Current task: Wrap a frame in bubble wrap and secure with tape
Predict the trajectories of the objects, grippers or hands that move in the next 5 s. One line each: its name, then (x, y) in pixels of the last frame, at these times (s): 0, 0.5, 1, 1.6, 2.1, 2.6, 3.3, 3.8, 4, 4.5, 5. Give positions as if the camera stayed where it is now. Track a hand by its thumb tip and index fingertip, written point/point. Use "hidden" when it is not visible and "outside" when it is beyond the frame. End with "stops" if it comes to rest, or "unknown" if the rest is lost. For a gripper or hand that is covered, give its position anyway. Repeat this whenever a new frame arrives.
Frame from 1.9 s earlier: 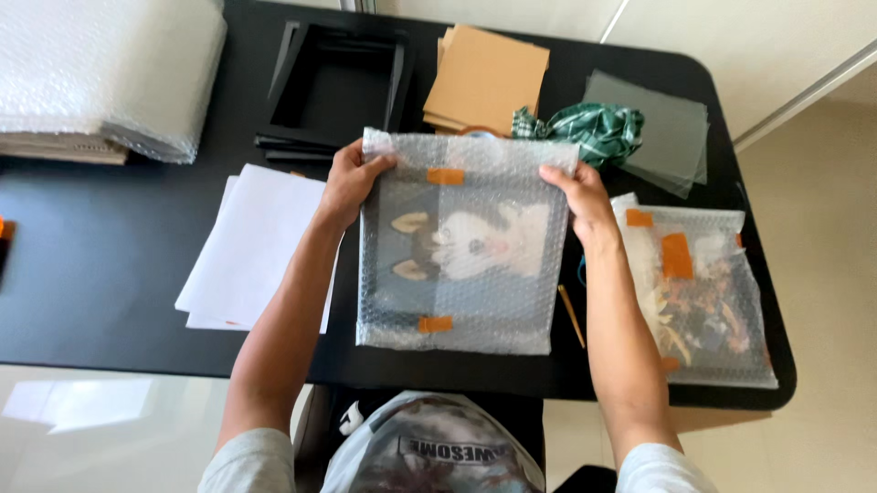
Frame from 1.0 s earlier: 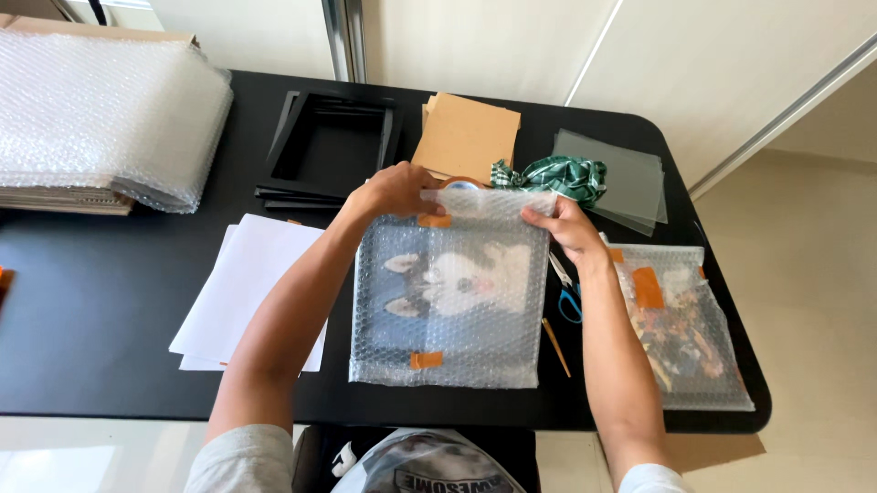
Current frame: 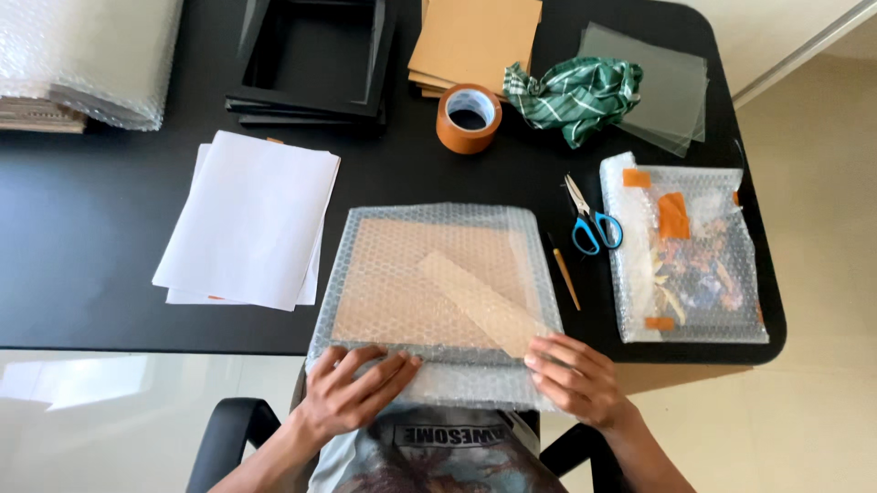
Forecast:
bubble-wrapped husky picture frame: (437, 301) (436, 241) (436, 240) (435, 238) (436, 235) (435, 234) (433, 233) (438, 232) (439, 233) stops
left hand: (404, 369)/(415, 358) (411, 324)/(417, 321) (420, 325)/(415, 318) (425, 319)/(411, 317) (425, 315)/(414, 315) (424, 316)/(415, 312) (445, 338)/(426, 308) (439, 306)/(420, 305) (437, 307)/(418, 306) (484, 355)/(492, 351) (488, 324)/(503, 316)
right hand: (527, 375)/(534, 378) (486, 325)/(476, 320) (470, 327)/(477, 320) (473, 331)/(489, 318) (439, 372)/(431, 345) (446, 321)/(443, 295) (446, 295)/(475, 305) (486, 326)/(505, 300) (519, 332)/(531, 309) (514, 322)/(526, 317) (517, 315)/(524, 314)

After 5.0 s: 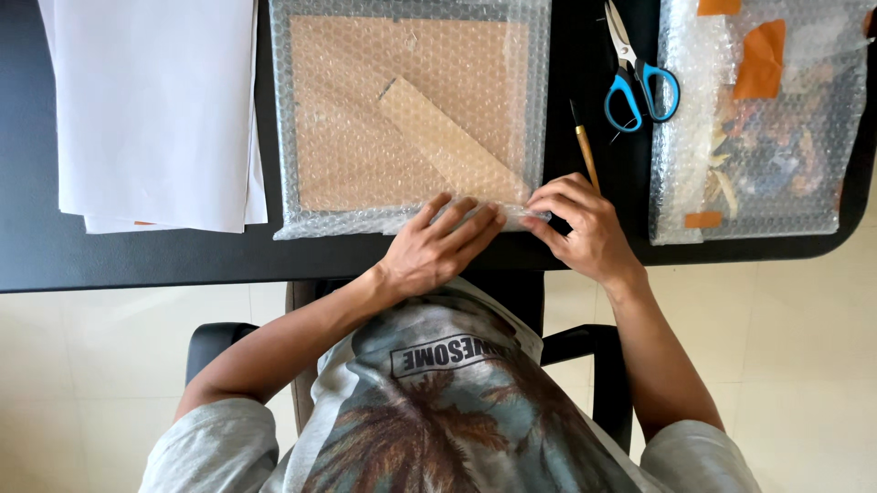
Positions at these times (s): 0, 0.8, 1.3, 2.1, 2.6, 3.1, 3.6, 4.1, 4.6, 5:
bubble-wrapped husky picture frame: (408, 112) (390, 115) (384, 121) (414, 134) stops
roll of orange-brown tape: hidden outside outside (506, 159) (495, 131) (501, 126) (489, 132) (487, 130) stops
left hand: (480, 233)/(500, 222) (507, 226)/(494, 217) (504, 229)/(497, 216) (464, 222)/(463, 217) (470, 197)/(458, 168) (481, 171)/(477, 94) (486, 139)/(487, 115) (489, 109)/(468, 113) (509, 71)/(487, 73) (504, 47)/(479, 51)
right hand: (520, 217)/(529, 214) outside outside (493, 163)/(526, 114) (536, 158)/(556, 138) (476, 173)/(490, 162) (472, 181)/(484, 165) (473, 177)/(484, 162) (484, 170)/(492, 150) (481, 170)/(491, 154)

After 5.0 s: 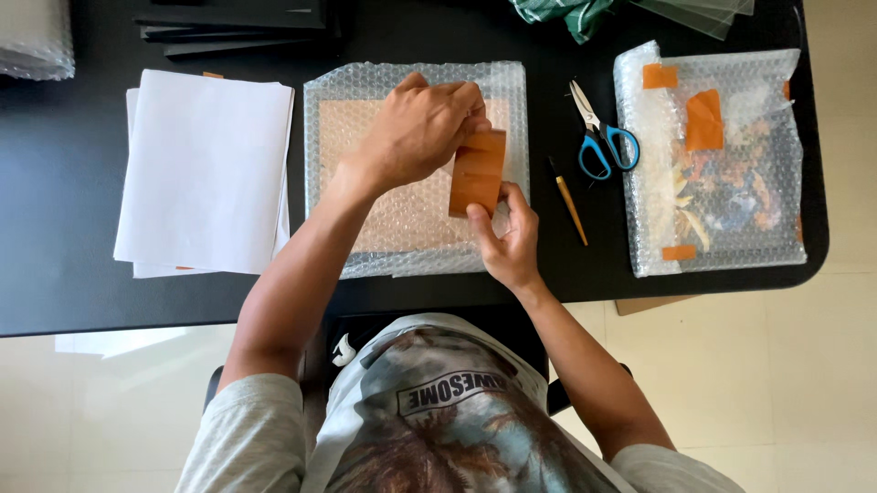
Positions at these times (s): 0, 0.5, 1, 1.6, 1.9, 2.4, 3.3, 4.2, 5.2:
roll of orange-brown tape: (477, 173) (478, 175) (478, 176) (481, 175) (480, 183) (491, 176) (483, 180) (491, 190) (494, 187)
blue-handled scissors: (598, 130) (598, 130) (598, 130) (598, 130) (598, 130) (598, 130) (601, 164) (554, 150) (547, 149)
left hand: (485, 113)/(466, 118) (489, 160)/(482, 142) (485, 152)/(479, 145) (497, 111)/(487, 113) (488, 123)/(488, 124) (503, 127)/(498, 119) (496, 122)/(498, 118) (509, 129)/(504, 125) (514, 120)/(506, 118)
right hand: (473, 208)/(482, 196) (471, 210)/(484, 208) (471, 212)/(479, 199) (469, 216)/(483, 206) (494, 221)/(507, 189) (590, 146)/(598, 143) (595, 209)/(595, 143) (553, 189)/(545, 137) (546, 186)/(544, 135)

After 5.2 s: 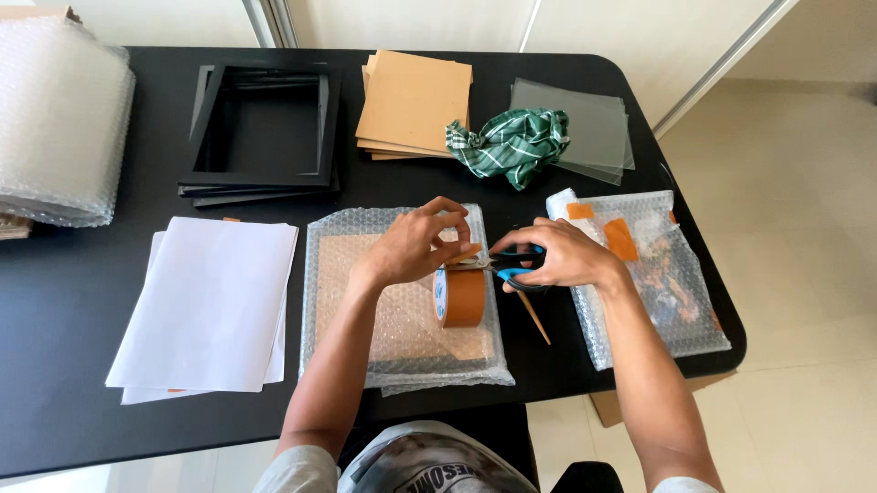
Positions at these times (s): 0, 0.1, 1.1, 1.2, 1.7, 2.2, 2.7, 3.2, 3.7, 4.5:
roll of orange-brown tape: (460, 293) (460, 292) (459, 282) (459, 282) (459, 282) (459, 282) (459, 282) (459, 282) (434, 245) (425, 255)
blue-handled scissors: (497, 266) (497, 265) (526, 260) stops
short strip of orange tape: (467, 251) (467, 250) (471, 243) (473, 244) (472, 248) (470, 254) (505, 228) (515, 291) (509, 321) (511, 353)
left hand: (471, 246)/(465, 245) (471, 247)/(465, 245) (466, 247)/(460, 242) (469, 254)/(460, 247) (472, 255)/(462, 244) (478, 266)/(464, 244) (473, 256)/(454, 233) (445, 233)/(444, 205) (436, 283)/(460, 220) (463, 379)/(463, 369)
right hand: (501, 294)/(495, 256) (501, 291)/(496, 256) (488, 229)/(478, 255) (490, 230)/(479, 256) (486, 240)/(480, 254) (488, 248)/(482, 257) (513, 242)/(517, 238) (498, 361)/(518, 310) (491, 413)/(512, 332) (497, 371)/(497, 362)

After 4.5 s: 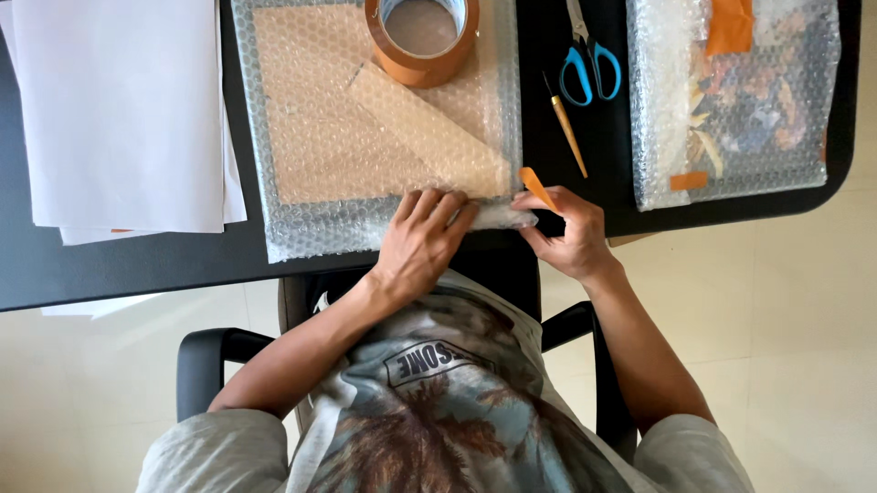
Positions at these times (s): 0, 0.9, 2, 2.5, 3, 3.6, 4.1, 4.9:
short strip of orange tape: (539, 190) (536, 97) (514, 191) (507, 183) (496, 191) (502, 193) (498, 176) (502, 175)
left hand: (473, 223)/(473, 210) (478, 189)/(491, 185) (480, 186)/(477, 182) (472, 201)/(488, 195) (472, 185)/(469, 176) (477, 188)/(465, 174) (473, 184)/(469, 188) (476, 182)/(471, 162)
right hand: (517, 212)/(518, 203) (507, 186)/(544, 121) (516, 198)/(531, 187) (520, 194)/(527, 173) (503, 202)/(520, 192) (509, 205)/(526, 188) (508, 189)/(516, 164) (494, 198)/(514, 182)

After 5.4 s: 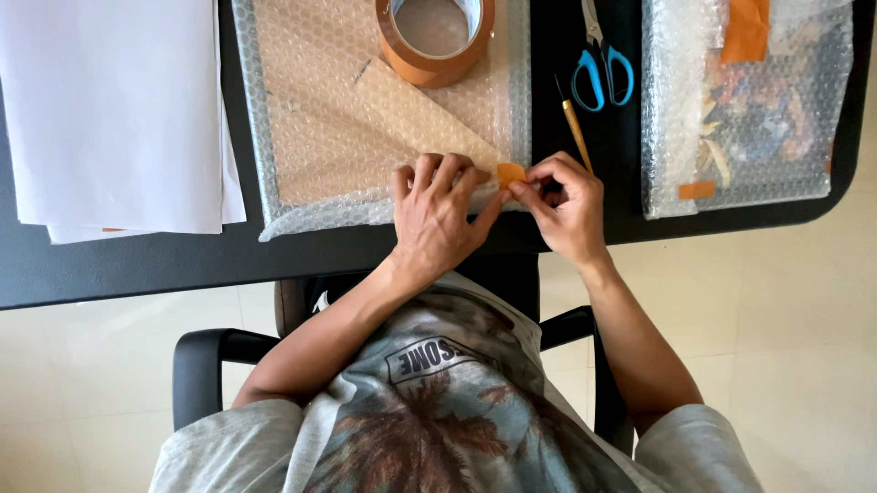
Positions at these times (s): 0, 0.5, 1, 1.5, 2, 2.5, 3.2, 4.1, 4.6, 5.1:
bubble-wrapped husky picture frame: (386, 96) (389, 94) (386, 95) (384, 102) (383, 100) (384, 103) (364, 92) (358, 129) stops
roll of orange-brown tape: (436, 34) (436, 34) (436, 34) (436, 34) (436, 34) (436, 34) (436, 34) outside (385, 30) (387, 67)
left hand: (506, 193)/(484, 180) (498, 181)/(481, 185) (499, 183)/(498, 168) (514, 199)/(491, 148) (505, 203)/(496, 164) (456, 231)/(429, 170) (313, 214)/(302, 204) (354, 55)/outside (353, 71)/(348, 4) (352, 58)/(352, 59)
right hand: (510, 181)/(524, 182) (513, 170)/(522, 179) (511, 163)/(526, 171) (528, 139)/(535, 163) (505, 155)/(529, 169) (513, 157)/(521, 149) (390, 211)/(409, 196) outside outside (400, 3)/outside

